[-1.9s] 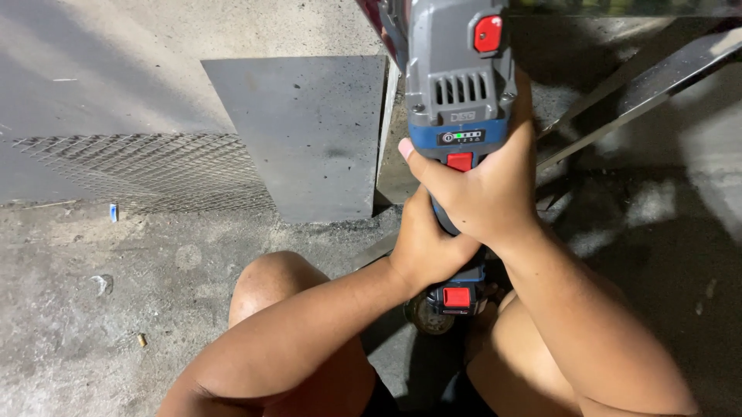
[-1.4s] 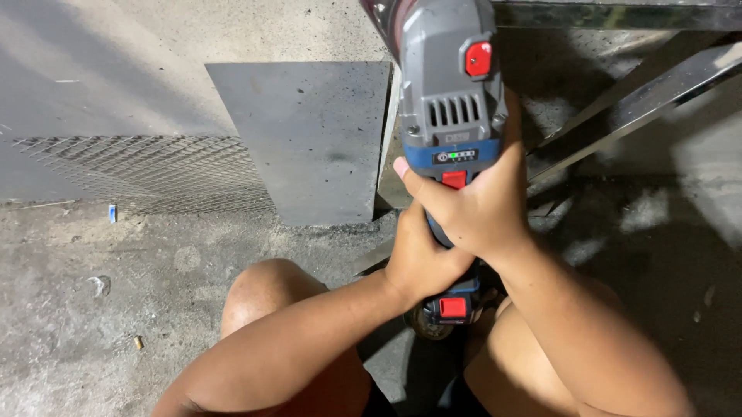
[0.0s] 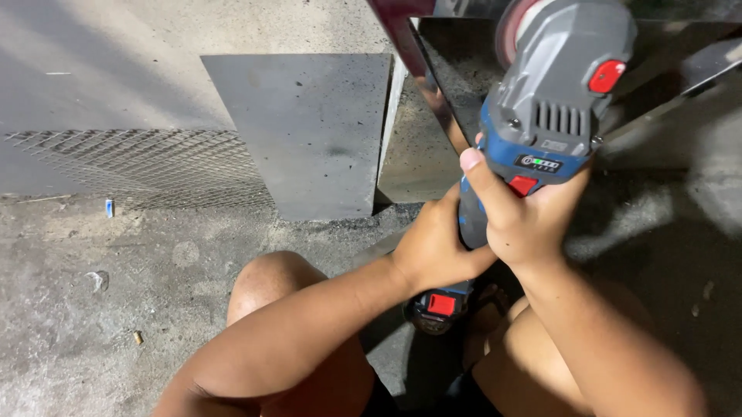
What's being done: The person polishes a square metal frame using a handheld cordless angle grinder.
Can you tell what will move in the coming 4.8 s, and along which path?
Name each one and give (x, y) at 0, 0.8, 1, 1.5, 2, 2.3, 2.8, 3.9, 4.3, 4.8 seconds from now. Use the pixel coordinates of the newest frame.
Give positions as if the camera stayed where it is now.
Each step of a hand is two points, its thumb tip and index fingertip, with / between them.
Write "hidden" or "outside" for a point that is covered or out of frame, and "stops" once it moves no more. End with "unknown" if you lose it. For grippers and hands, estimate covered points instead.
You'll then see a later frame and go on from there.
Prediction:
blue and gray cordless angle grinder: (522, 169) (509, 155) (497, 150) (531, 147) (517, 156) (534, 155) (510, 159) (440, 146) (463, 151) (432, 150)
left hand: (493, 247)/(480, 202) (506, 232)/(494, 189) (500, 227)/(491, 187) (504, 235)/(494, 197) (505, 233)/(494, 192) (508, 237)/(500, 195) (506, 232)/(492, 189) (467, 216)/(460, 178) (470, 230)/(458, 190) (462, 221)/(455, 187)
right hand: (477, 158)/(523, 117) (468, 149)/(543, 86) (456, 145)/(539, 70) (494, 138)/(567, 83) (470, 151)/(541, 94) (492, 148)/(558, 98) (470, 160)/(515, 105) (393, 151)/(449, 60) (418, 149)/(478, 74) (385, 158)/(436, 67)

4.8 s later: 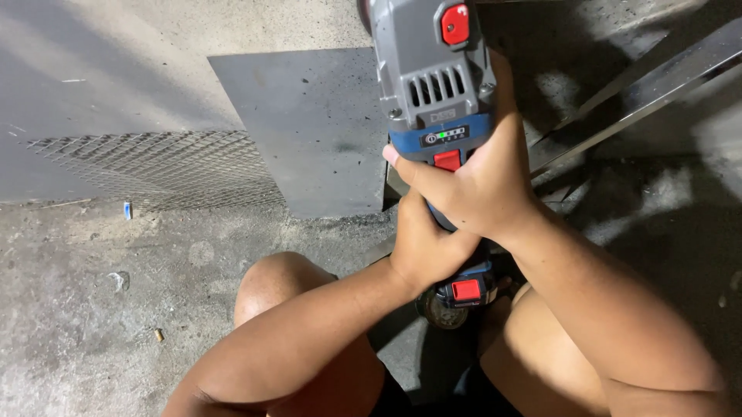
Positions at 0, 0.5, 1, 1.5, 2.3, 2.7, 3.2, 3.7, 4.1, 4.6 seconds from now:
blue and gray cordless angle grinder: (446, 145) (493, 153) (457, 146) (537, 153) (568, 141) (567, 143) (533, 137) (557, 145) (555, 147) (526, 140)
left hand: (477, 217)/(469, 183) (502, 232)/(486, 190) (491, 219)/(475, 186) (514, 238)/(496, 194) (533, 229)/(512, 184) (536, 230)/(522, 190) (525, 221)/(512, 183) (528, 233)/(512, 188) (523, 232)/(513, 193) (520, 225)/(506, 178)
right hand: (399, 154)/(453, 59) (446, 157)/(508, 71) (411, 160)/(462, 60) (489, 149)/(515, 114) (520, 135)/(554, 95) (523, 136)/(576, 87) (485, 134)/(563, 66) (509, 145)/(584, 75) (591, 128)/(554, 84) (548, 115)/(524, 86)

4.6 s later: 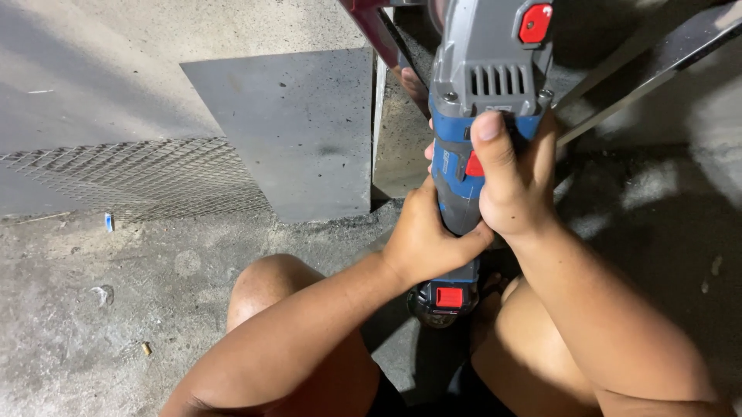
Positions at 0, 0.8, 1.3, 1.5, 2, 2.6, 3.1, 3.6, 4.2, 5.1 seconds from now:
blue and gray cordless angle grinder: (479, 146) (475, 140) (454, 144) (458, 146) (445, 144) (468, 148) (407, 145) (425, 146) (446, 150) (430, 147)
left hand: (483, 228)/(468, 182) (482, 222)/(461, 190) (479, 221)/(455, 189) (480, 222)/(457, 191) (474, 222)/(452, 189) (480, 232)/(460, 197) (456, 210)/(427, 182) (460, 220)/(434, 188) (472, 225)/(447, 192) (462, 223)/(439, 182)
right hand: (486, 123)/(468, 93) (492, 113)/(456, 91) (456, 117)/(450, 72) (465, 118)/(447, 90) (446, 114)/(437, 74) (481, 120)/(448, 97) (405, 111)/(390, 68) (423, 111)/(411, 82) (454, 122)/(407, 70) (440, 112)/(421, 83)

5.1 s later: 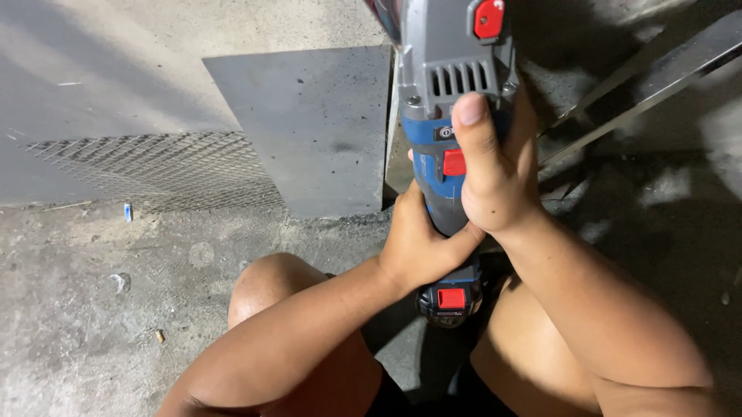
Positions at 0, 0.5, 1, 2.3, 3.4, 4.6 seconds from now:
blue and gray cordless angle grinder: (453, 142) (440, 145) (433, 147) (510, 147) (557, 142) (554, 145)
left hand: (480, 221)/(459, 179) (471, 222)/(452, 182) (471, 219)/(452, 184) (513, 224)/(487, 193) (529, 229)/(514, 189) (537, 227)/(517, 196)
right hand: (469, 106)/(450, 78) (451, 108)/(439, 63) (438, 112)/(422, 69) (543, 119)/(491, 107) (624, 114)/(556, 92) (611, 116)/(550, 96)

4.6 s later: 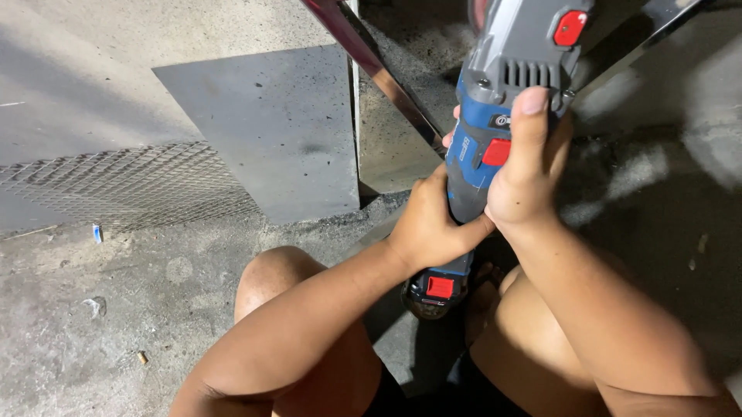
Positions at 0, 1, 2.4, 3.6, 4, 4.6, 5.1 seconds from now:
blue and gray cordless angle grinder: (497, 132) (478, 143) (377, 209) (349, 201) (329, 189) (325, 187) (319, 179)
left hand: (493, 214)/(473, 185) (491, 212)/(469, 187) (370, 299)/(349, 253) (345, 285)/(330, 247) (339, 271)/(322, 239) (334, 269)/(319, 240) (330, 262)/(314, 237)
right hand: (537, 100)/(486, 84) (504, 112)/(468, 94) (391, 196)/(359, 189) (360, 185)/(340, 176) (319, 164)/(324, 153) (317, 161)/(326, 148) (301, 154)/(322, 138)

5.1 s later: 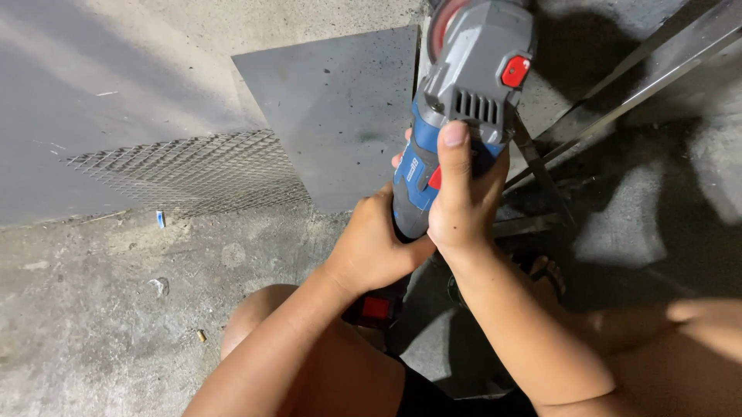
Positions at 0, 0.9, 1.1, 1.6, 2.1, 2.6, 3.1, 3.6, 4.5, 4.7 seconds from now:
blue and gray cordless angle grinder: (442, 152) (446, 149) (440, 143) (447, 151) (443, 135) (455, 147) (438, 138) (449, 143) (463, 167) (466, 171)
left hand: (440, 239)/(415, 215) (439, 232)/(422, 205) (433, 229)/(417, 205) (433, 237)/(421, 209) (429, 227)/(418, 193) (438, 236)/(421, 208) (428, 230)/(414, 199) (433, 233)/(421, 193) (438, 250)/(422, 221) (434, 257)/(425, 224)
right hand: (454, 119)/(456, 108) (464, 112)/(451, 105) (453, 106)/(441, 104) (477, 117)/(446, 116) (455, 115)/(439, 79) (483, 127)/(453, 99) (444, 118)/(434, 80) (462, 120)/(442, 88) (500, 152)/(460, 126) (507, 160)/(469, 132)

